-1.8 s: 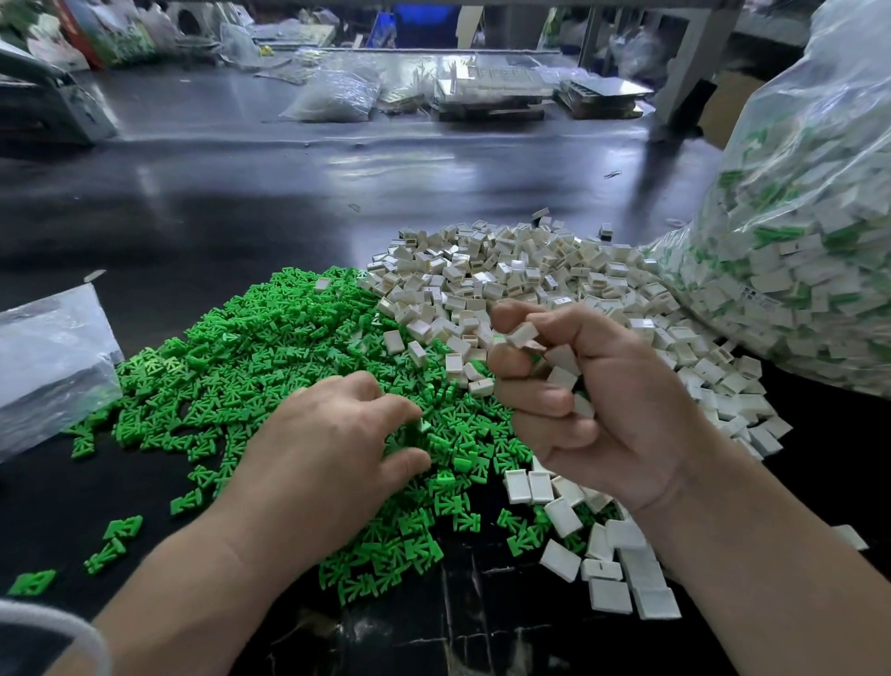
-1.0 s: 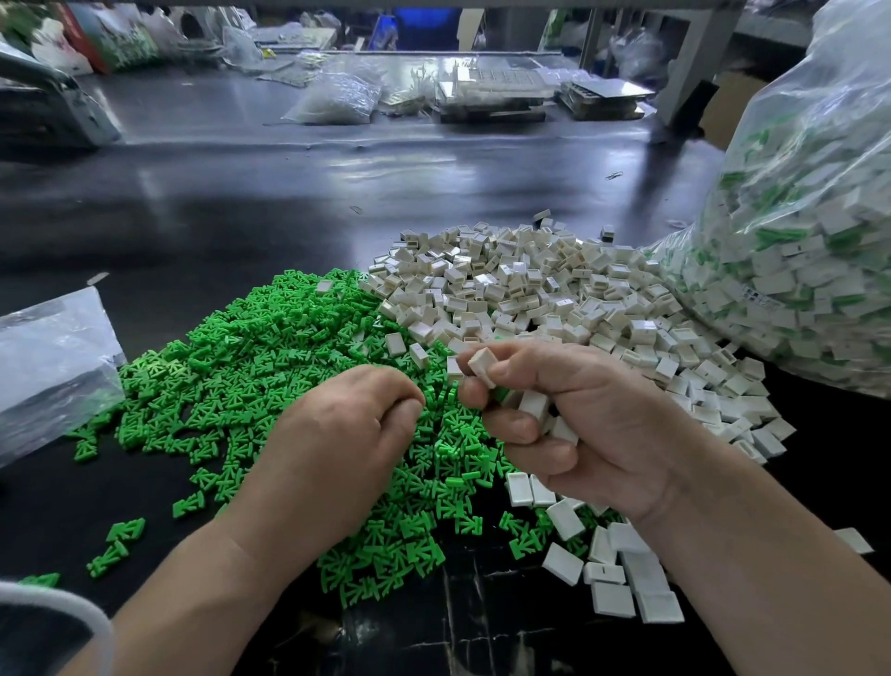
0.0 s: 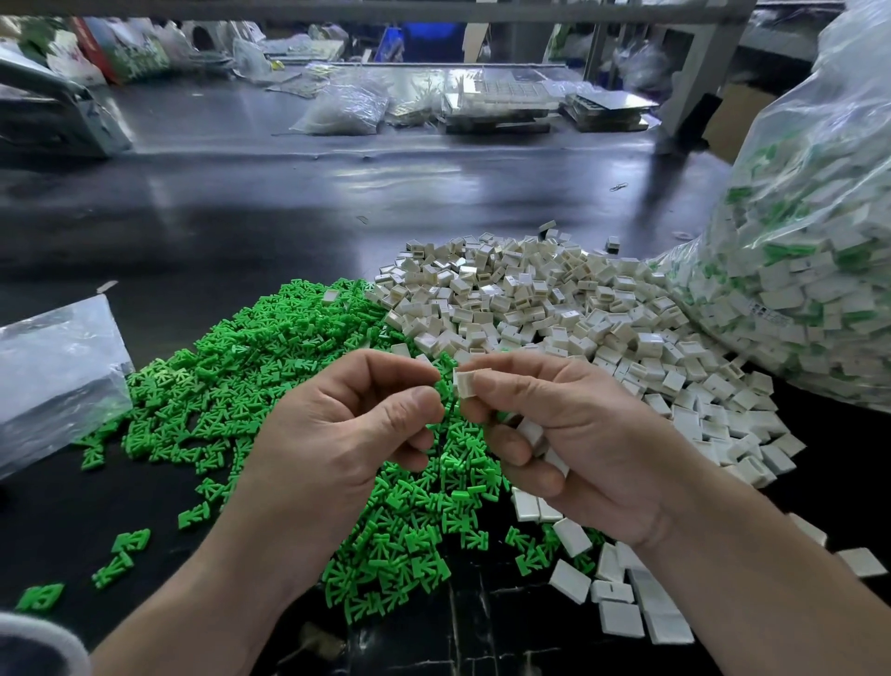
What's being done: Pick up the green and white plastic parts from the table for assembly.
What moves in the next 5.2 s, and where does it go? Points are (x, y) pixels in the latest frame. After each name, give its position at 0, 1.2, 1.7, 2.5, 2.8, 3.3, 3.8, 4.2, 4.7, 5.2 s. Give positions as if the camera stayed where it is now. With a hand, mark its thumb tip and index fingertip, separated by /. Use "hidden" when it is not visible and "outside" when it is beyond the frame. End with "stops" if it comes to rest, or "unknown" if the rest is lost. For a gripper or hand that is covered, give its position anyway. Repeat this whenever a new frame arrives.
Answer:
handful of assembled white and green parts: (540, 442) hidden hidden (515, 460) (594, 387) (586, 393) (526, 459) (559, 405) (547, 426) (533, 446)
white plastic cap: (465, 383) (440, 406) (449, 404) (461, 400) (574, 344) hidden hidden hidden hidden hidden
white plastic cap: hidden hidden hidden hidden hidden hidden (459, 398) (508, 356) (492, 380) (466, 379)
green plastic clip: hidden hidden hidden hidden hidden hidden hidden hidden (440, 420) (426, 384)
left hand: (452, 409)/(441, 385) (443, 395)/(466, 381) (443, 395)/(469, 377) (453, 402)/(455, 393) (491, 447)/(492, 402) (514, 495)/(519, 482) (482, 418)/(462, 328) (479, 492)/(460, 413) (446, 428)/(447, 425) (419, 386)/(416, 386)
right hand: (477, 390)/(449, 381) (444, 401)/(419, 420) (448, 386)/(422, 403) (460, 393)/(465, 419) (565, 320)/(532, 317) (534, 324)/(526, 338) (452, 397)/(460, 423) (506, 356)/(503, 359) (486, 373)/(480, 378) (467, 375)/(476, 400)

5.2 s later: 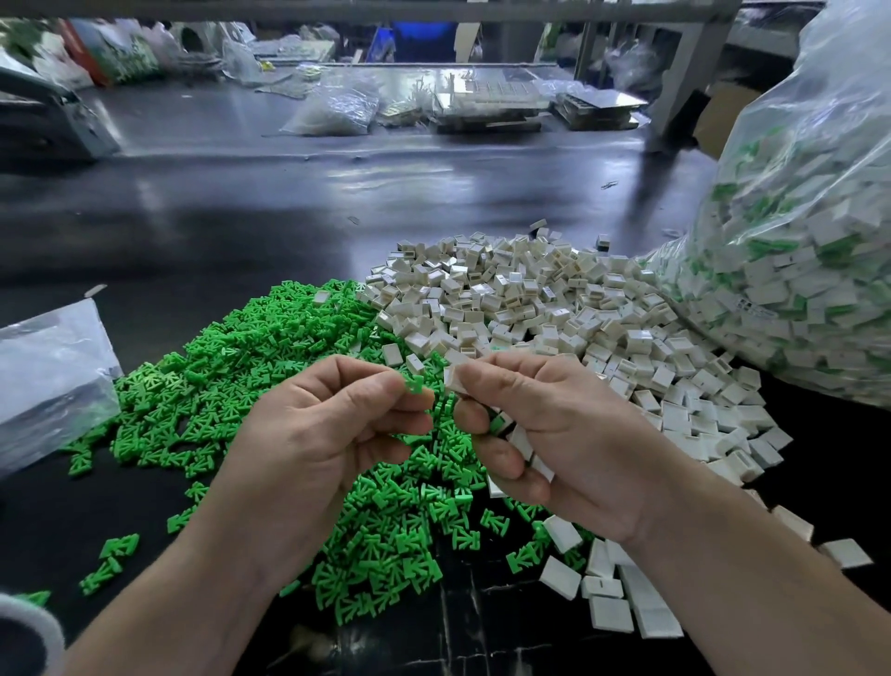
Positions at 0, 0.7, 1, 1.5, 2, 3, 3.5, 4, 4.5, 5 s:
handful of assembled white and green parts: (521, 443) hidden hidden hidden hidden (499, 455) (549, 401) (531, 424) (524, 436) (501, 438)
white plastic cap: (454, 378) (440, 385) (435, 395) (431, 396) (363, 486) (455, 369) hidden hidden hidden hidden
green plastic clip: (414, 383) (423, 386) (426, 394) (425, 395) (351, 486) (445, 398) hidden hidden hidden hidden
left hand: (407, 385)/(403, 386) (415, 384)/(419, 396) (411, 390)/(430, 413) (416, 389)/(427, 417) (326, 323)/(443, 388) (454, 416)/(443, 398) (449, 425)/(425, 335) (445, 434)/(461, 406) (423, 386)/(436, 365) (452, 392)/(466, 359)
right hand: (455, 373)/(464, 398) (443, 378)/(455, 417) (436, 387)/(449, 427) (433, 387)/(438, 428) (361, 469)/(386, 512) (440, 376)/(436, 407) (499, 366)/(493, 347) (470, 363)/(473, 372) (461, 378)/(463, 384) (454, 380)/(443, 393)

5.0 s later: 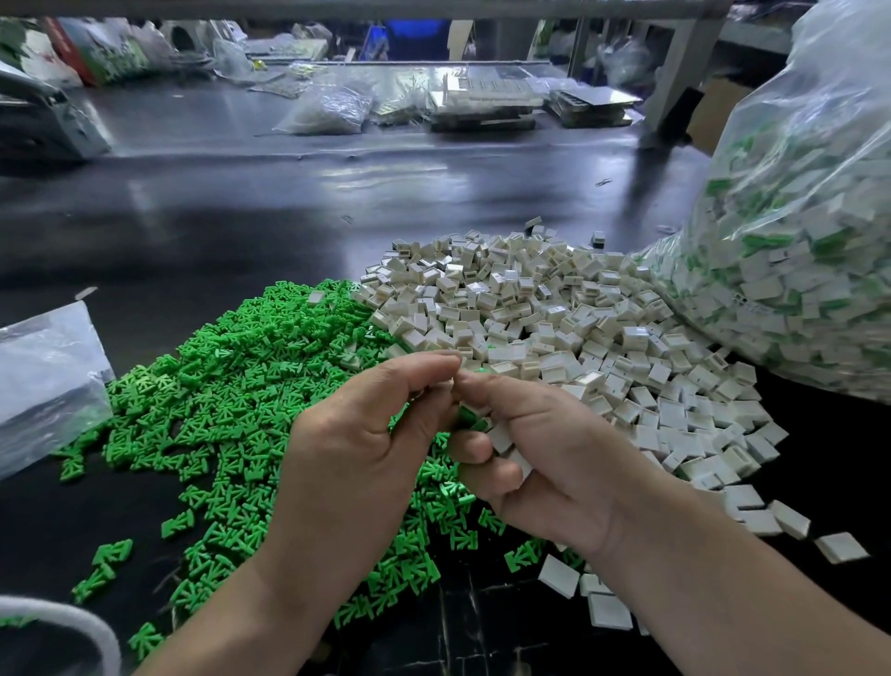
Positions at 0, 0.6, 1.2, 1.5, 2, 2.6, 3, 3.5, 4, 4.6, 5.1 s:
handful of assembled white and green parts: (498, 438) (500, 446) (498, 454) (505, 439) (508, 446) (506, 454) (505, 454) hidden hidden hidden hidden
white plastic cap: (454, 381) (447, 398) (444, 407) (445, 384) (451, 389) (437, 390) (436, 393) (434, 390) (434, 409) (426, 392) (365, 485)
green plastic clip: hidden hidden hidden (419, 381) (404, 378) (408, 381) (406, 380) (421, 391) (426, 408) (422, 390) (351, 488)
left hand: (448, 392)/(462, 358) (433, 396)/(440, 356) (427, 390)/(434, 365) (413, 393)/(422, 361) (403, 386)/(407, 366) (400, 389)/(404, 371) (403, 379)/(402, 375) (412, 393)/(418, 395) (428, 411)/(427, 428) (421, 399)/(427, 405) (335, 333)/(431, 385)
right hand: (450, 380)/(439, 393) (438, 385)/(439, 381) (430, 383)/(422, 385) (446, 379)/(433, 381) (454, 410)/(430, 385) (435, 396)/(435, 412) (437, 396)/(436, 414) (436, 387)/(439, 414) (430, 407)/(449, 442) (431, 388)/(431, 426) (361, 476)/(390, 511)

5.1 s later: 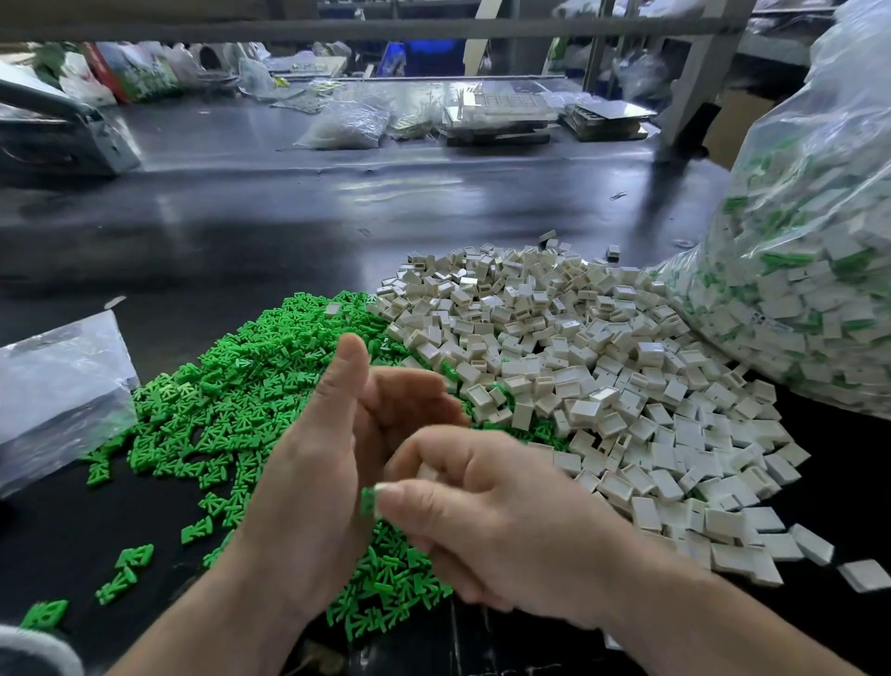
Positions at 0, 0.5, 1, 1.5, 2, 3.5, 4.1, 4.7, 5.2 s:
handful of assembled white and green parts: hidden hidden (524, 470) (586, 384) (598, 380) (537, 435) (533, 450) (518, 473) (522, 475)
white plastic cap: (381, 498) (426, 459) (469, 420) hidden hidden hidden hidden hidden hidden
green plastic clip: (368, 500) (411, 458) (453, 417) hidden hidden hidden hidden hidden hidden
white plastic cap: hidden hidden hidden (514, 502) (514, 502) (489, 380) (475, 407) (448, 411) (451, 416)
left hand: (354, 348)/(446, 399) (370, 342)/(474, 405) (454, 435)/(459, 408) (449, 446)/(424, 389) (527, 529)/(504, 469) (446, 441)/(424, 440) (431, 425)/(430, 406) (431, 423)/(433, 409) (424, 391)/(476, 397)
right hand: (378, 489)/(405, 525) (377, 480)/(410, 517) (469, 420)/(465, 429) (554, 360)/(543, 329) (567, 305)/(560, 344) (485, 372)/(476, 395) (471, 413)/(460, 404) (451, 409)/(450, 423) (459, 417)/(441, 435)

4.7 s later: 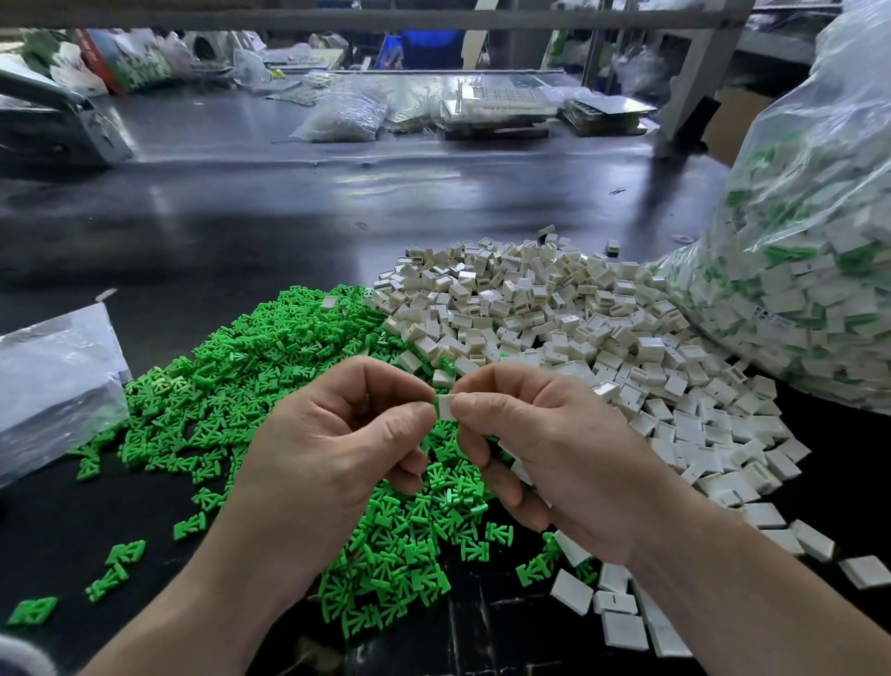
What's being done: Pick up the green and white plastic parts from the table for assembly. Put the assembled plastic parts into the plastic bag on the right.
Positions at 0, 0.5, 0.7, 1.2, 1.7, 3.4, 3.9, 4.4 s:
large clear bag of parts: (800, 256) (800, 256) (800, 256) (800, 256) (800, 256) (800, 256) (813, 249) (827, 241)
left hand: (429, 417)/(432, 403) (422, 385)/(475, 391) (435, 374)/(475, 375) (427, 392)/(467, 385) (449, 406)/(461, 391) (456, 453)/(463, 431) (471, 456)/(470, 432) (466, 458)/(443, 402)
right hand: (450, 403)/(449, 417) (458, 411)/(439, 429) (460, 396)/(436, 416) (446, 390)/(437, 418) (449, 402)/(465, 444) unknown

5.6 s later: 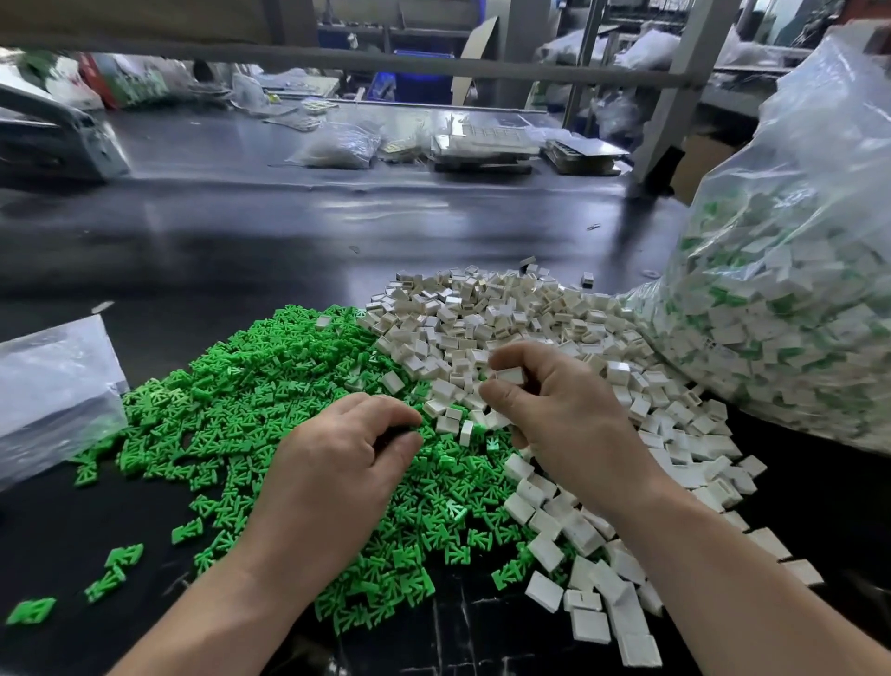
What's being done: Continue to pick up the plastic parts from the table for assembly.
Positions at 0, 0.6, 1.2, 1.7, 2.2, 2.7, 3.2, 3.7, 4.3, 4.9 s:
white plastic cap: (510, 376) (449, 392) (459, 419) (457, 427) (455, 417) (447, 426) hidden hidden hidden hidden
left hand: (421, 437)/(426, 416) (435, 420)/(432, 410) (416, 419)/(427, 413) (426, 419)/(437, 417) (441, 412)/(445, 431) (454, 434)/(441, 456) (409, 381)/(495, 461) (409, 374)/(488, 470) (437, 449)/(414, 422) (440, 458)/(424, 453)
right hand: (482, 380)/(482, 358) (461, 398)/(448, 411) (452, 444)/(440, 407) (447, 438)/(436, 435) (457, 431)/(438, 418) (452, 434)/(439, 449) (369, 504)/(376, 548) (378, 496)/(377, 543) (509, 381)/(508, 393) (480, 431)/(486, 448)

